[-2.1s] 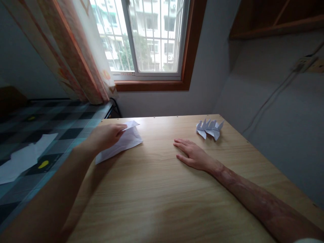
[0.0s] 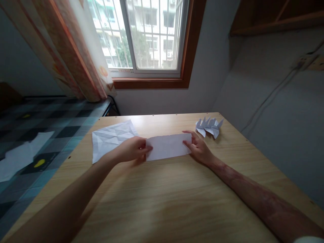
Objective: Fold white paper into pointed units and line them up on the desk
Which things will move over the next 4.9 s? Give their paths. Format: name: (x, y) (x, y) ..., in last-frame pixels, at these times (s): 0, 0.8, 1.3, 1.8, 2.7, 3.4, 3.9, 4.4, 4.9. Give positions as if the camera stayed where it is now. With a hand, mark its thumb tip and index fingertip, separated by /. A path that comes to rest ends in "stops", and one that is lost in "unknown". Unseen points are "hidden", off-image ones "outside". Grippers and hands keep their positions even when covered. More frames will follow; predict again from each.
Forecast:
left hand: (152, 148)/(146, 154) (165, 163)/(170, 148) (158, 160)/(165, 154) (142, 161)/(157, 155) (146, 162)/(155, 156) (147, 156)/(156, 153) (156, 139)/(153, 144) (161, 151)/(168, 146) (165, 155)/(172, 151)
right hand: (184, 141)/(182, 134) (175, 160)/(170, 143) (176, 159)/(171, 145) (176, 161)/(172, 147) (180, 161)/(173, 145) (179, 163)/(172, 146) (186, 140)/(186, 138) (182, 147)/(186, 147) (182, 151)/(170, 145)

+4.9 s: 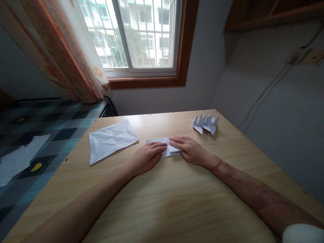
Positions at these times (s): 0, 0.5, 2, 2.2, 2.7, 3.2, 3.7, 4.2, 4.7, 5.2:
left hand: (162, 154)/(169, 150) (163, 154)/(169, 149) (161, 152)/(163, 154) (162, 149)/(163, 149) (160, 143)/(157, 147) (159, 150)/(157, 147) (163, 158)/(172, 151) (164, 158)/(169, 149) (165, 159)/(171, 146) (165, 156)/(168, 148)
right hand: (180, 149)/(167, 143) (175, 163)/(166, 144) (174, 155)/(172, 150) (177, 147)/(175, 149) (178, 142)/(178, 139) (181, 138)/(182, 130) (180, 141)/(178, 135) (176, 153)/(165, 147) (174, 157)/(165, 143) (175, 159)/(168, 159)

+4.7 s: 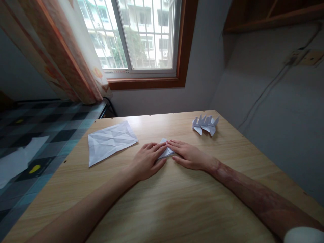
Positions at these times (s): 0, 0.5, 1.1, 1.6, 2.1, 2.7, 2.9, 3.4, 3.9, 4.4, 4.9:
white paper sheet: (167, 150) (166, 150) (167, 148) (167, 149) (168, 149) (165, 154) (169, 155) (171, 156) (169, 156) (170, 155) (168, 154)
left hand: (165, 160)/(170, 147) (165, 158)/(168, 149) (164, 156)/(166, 150) (164, 155)/(164, 152) (160, 151)/(163, 148) (156, 149)/(158, 148) (155, 154)/(158, 153) (161, 162)/(167, 159) (164, 157)/(167, 157) (162, 159)/(167, 157) (162, 155)/(160, 149)
right hand: (173, 158)/(165, 145) (175, 160)/(167, 160) (175, 154)/(168, 149) (172, 154)/(172, 152) (174, 151)/(173, 145) (172, 153)/(168, 145) (177, 152)/(168, 146) (177, 158)/(166, 147) (172, 161)/(166, 144) (175, 151)/(170, 149) (172, 157)/(173, 146)

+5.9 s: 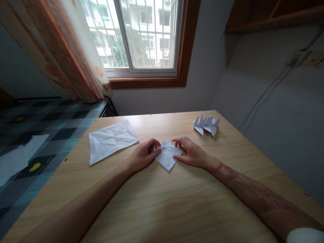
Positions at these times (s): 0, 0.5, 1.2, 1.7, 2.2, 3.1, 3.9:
white paper sheet: (168, 155) (168, 156) (170, 148) (171, 154) (169, 155) stops
left hand: (161, 151)/(160, 148) (160, 153)/(162, 151) (164, 157)/(166, 154) (162, 155)/(166, 156) (162, 151)/(164, 151) (163, 152)/(159, 143) (163, 155)/(169, 148)
right hand: (174, 157)/(172, 142) (177, 152)/(173, 152) (179, 156)/(178, 158) (175, 151)/(176, 144) (175, 153)/(174, 149) (174, 156)/(164, 150) (175, 157)/(166, 152)

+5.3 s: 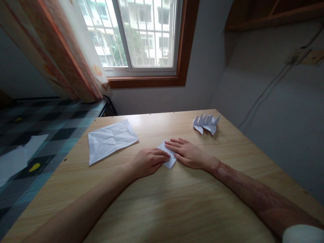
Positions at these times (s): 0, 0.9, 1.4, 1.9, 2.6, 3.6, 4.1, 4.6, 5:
white paper sheet: (169, 155) (164, 151) (162, 146) (165, 149) (168, 153) stops
left hand: (164, 161)/(171, 164) (169, 165)/(163, 157) (161, 157)/(167, 152) (159, 148)/(162, 149) (168, 157)/(168, 154) (163, 153)/(164, 151) (167, 156)/(168, 154) (166, 157)/(170, 153) (164, 156)/(169, 153)
right hand: (174, 155)/(163, 146) (177, 152)/(169, 144) (177, 151)/(169, 145) (174, 151)/(171, 151) (175, 151)/(172, 150) (176, 151)/(172, 142) (174, 153)/(171, 144) (174, 156)/(170, 157) (175, 153)/(170, 151)

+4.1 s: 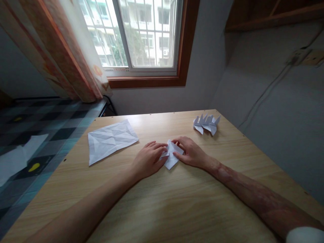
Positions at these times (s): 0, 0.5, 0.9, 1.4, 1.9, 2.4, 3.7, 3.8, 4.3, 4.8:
left hand: (167, 157)/(168, 154) (166, 157)/(171, 153) (164, 156)/(169, 153) (165, 158)/(171, 158) (166, 168)/(171, 159) (166, 159)/(168, 160) (163, 176)/(165, 169) (163, 177)/(165, 169) (164, 175)/(166, 167) (163, 161)/(166, 152)
right hand: (175, 153)/(172, 144) (174, 156)/(170, 157) (175, 153)/(170, 151) (174, 153)/(167, 142) (173, 157)/(168, 153) (173, 158)/(174, 159) (177, 165)/(173, 168) (177, 166)/(172, 168) (178, 164)/(177, 169) (178, 157)/(170, 154)

